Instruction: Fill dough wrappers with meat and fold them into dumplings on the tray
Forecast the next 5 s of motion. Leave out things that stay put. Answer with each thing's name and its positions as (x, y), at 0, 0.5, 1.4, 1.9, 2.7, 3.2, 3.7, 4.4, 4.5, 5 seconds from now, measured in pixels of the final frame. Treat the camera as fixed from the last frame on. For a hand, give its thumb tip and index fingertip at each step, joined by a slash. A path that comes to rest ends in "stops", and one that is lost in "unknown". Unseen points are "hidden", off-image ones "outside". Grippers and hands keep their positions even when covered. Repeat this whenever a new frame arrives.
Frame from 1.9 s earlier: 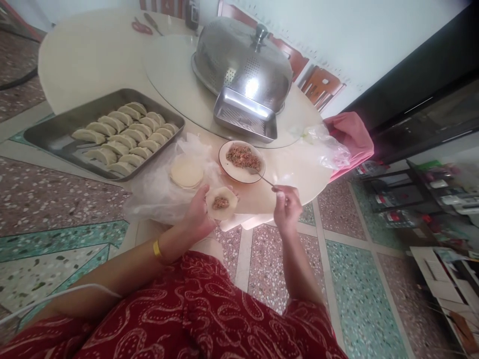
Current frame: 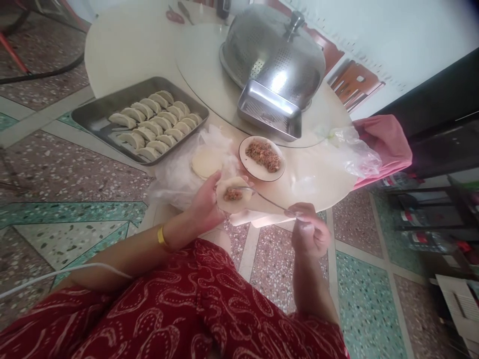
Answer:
metal spoon: (265, 198) (259, 212) (255, 220) (249, 231) (250, 232) (270, 235) (267, 234) (262, 235) (267, 235) (250, 238)
round dough wrapper with meat filling: (234, 194) (227, 203) (218, 206) (218, 206) (217, 212) (214, 209) (215, 209) stops
left hand: (222, 173)/(248, 177) (215, 177)/(244, 183) (203, 181)/(232, 182) (203, 183)/(234, 182) (204, 181)/(237, 189) (200, 179)/(233, 189) (203, 180)/(235, 188) stops
right hand: (300, 223)/(293, 217) (298, 242)/(290, 236) (296, 254)/(289, 246) (286, 261)/(276, 260) (278, 254)/(273, 260) (301, 260)/(300, 264) (295, 258)/(291, 259) (292, 256)/(285, 262) (293, 256)/(287, 261) (280, 260)/(274, 264)

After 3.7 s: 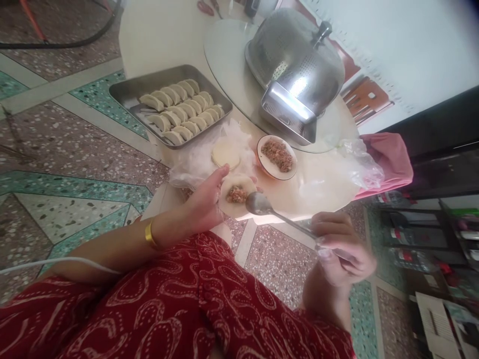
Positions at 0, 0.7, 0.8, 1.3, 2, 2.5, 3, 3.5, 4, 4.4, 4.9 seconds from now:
metal spoon: (290, 221) (285, 222) (291, 222) (275, 222) (270, 223) (277, 204) (272, 207) (299, 175) (287, 170) (281, 170) (287, 173)
round dough wrapper with meat filling: (238, 195) (239, 198) (238, 198) (238, 199) (238, 200) (238, 198) (238, 200) (239, 199) (242, 193) (244, 192) (248, 177)
left hand: (232, 167)/(258, 178) (233, 169)/(258, 181) (233, 169)/(258, 181) (232, 170)/(258, 182) (232, 170)/(255, 183) (231, 170)/(255, 179) (231, 171)/(258, 182) (233, 173)/(254, 183) (237, 173)/(257, 179) (240, 171)/(258, 177) (243, 161)/(260, 166)
right hand: (316, 244)/(314, 243) (313, 242)/(310, 244) (314, 241)/(311, 244) (303, 244)/(300, 245) (298, 242)/(295, 246) (308, 228)/(305, 220) (303, 229)/(300, 221) (320, 192)/(314, 186) (294, 180)/(288, 176) (292, 180)/(285, 179) (310, 182)/(302, 182)

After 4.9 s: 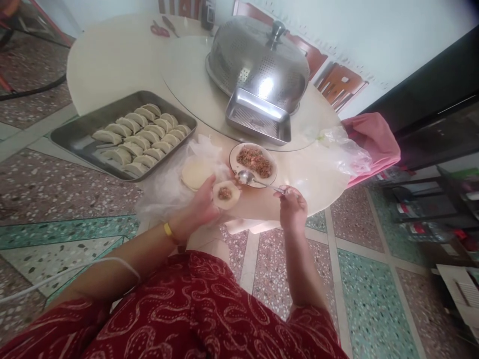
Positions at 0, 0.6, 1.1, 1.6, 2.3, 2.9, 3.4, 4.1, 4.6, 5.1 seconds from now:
metal spoon: (263, 183) (251, 207) (243, 218) (237, 225) (268, 185) (266, 179) stops
round dough wrapper with meat filling: (225, 193) (221, 199) (214, 207) (207, 208) (207, 217) (203, 220) (210, 217) (221, 229) (210, 234) (206, 233)
left hand: (217, 179)/(236, 180) (208, 178)/(234, 180) (199, 184)/(228, 185) (192, 184)/(221, 186) (193, 193)/(222, 196) (189, 196)/(218, 198) (198, 197)/(221, 195) (210, 200)/(240, 205) (196, 201)/(230, 206) (189, 198)/(229, 205)
right hand: (288, 188)/(281, 188) (280, 224)/(272, 220) (277, 238)/(267, 231) (281, 244)/(271, 240) (290, 201)/(287, 197) (289, 205)/(295, 191) (319, 185)/(312, 178) (264, 231)/(241, 203) (243, 231)/(220, 208) (250, 241)/(227, 218)

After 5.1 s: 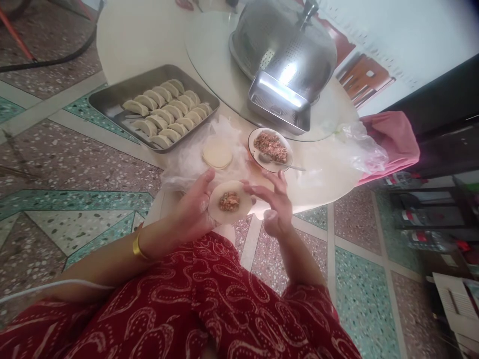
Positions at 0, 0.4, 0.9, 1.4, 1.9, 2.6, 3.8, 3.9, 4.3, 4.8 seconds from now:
round dough wrapper with meat filling: (229, 201) (238, 202) (247, 203) (233, 194) (230, 192) (231, 185) (232, 188) (229, 188) (228, 182) (228, 180)
left hand: (216, 168)/(251, 180) (226, 171)/(254, 185) (236, 172)/(263, 184) (218, 163)/(251, 169) (213, 161)/(247, 166) (212, 152)/(242, 162) unknown
right hand: (273, 209)/(251, 188) (340, 184)/(325, 177) (346, 189)/(328, 174) (257, 227)/(253, 187) (252, 226)/(247, 185) (300, 202)/(296, 180) (233, 213)/(225, 183) (230, 218)/(220, 188) (227, 230)/(214, 203) (233, 238)/(223, 218)

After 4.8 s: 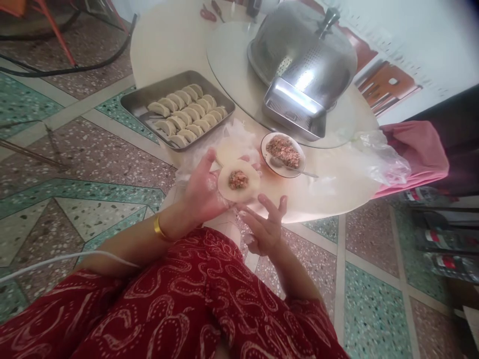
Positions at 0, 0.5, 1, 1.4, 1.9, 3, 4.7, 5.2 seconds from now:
round dough wrapper with meat filling: (239, 181) (234, 176) (231, 173) (229, 173) (233, 177) (237, 195) (249, 198) (244, 187)
left hand: (215, 149)/(251, 155) (209, 142)/(244, 148) (204, 139)/(242, 147) (204, 141)/(239, 148) (211, 147)/(246, 153) (226, 161)/(256, 172) (246, 191)/(257, 194) (250, 188)/(254, 165)
right hand: (241, 237)/(232, 217) (242, 233)/(234, 213) (273, 206)/(259, 189) (247, 222)/(249, 200) (229, 229)/(221, 215) (247, 208)/(242, 212) (248, 199)/(250, 191) (242, 192)/(240, 174)

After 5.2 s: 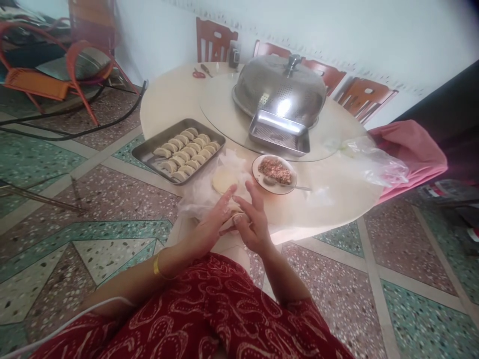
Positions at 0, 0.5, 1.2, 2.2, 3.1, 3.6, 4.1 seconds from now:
round dough wrapper with meat filling: (236, 211) (235, 212) (225, 214) (222, 215) (212, 218) stops
right hand: (236, 216)/(232, 200) (239, 215)/(230, 211) (231, 212)/(226, 211) (232, 211)/(226, 208) (218, 222)/(211, 220) (217, 220)/(209, 207) (220, 218)/(213, 213)

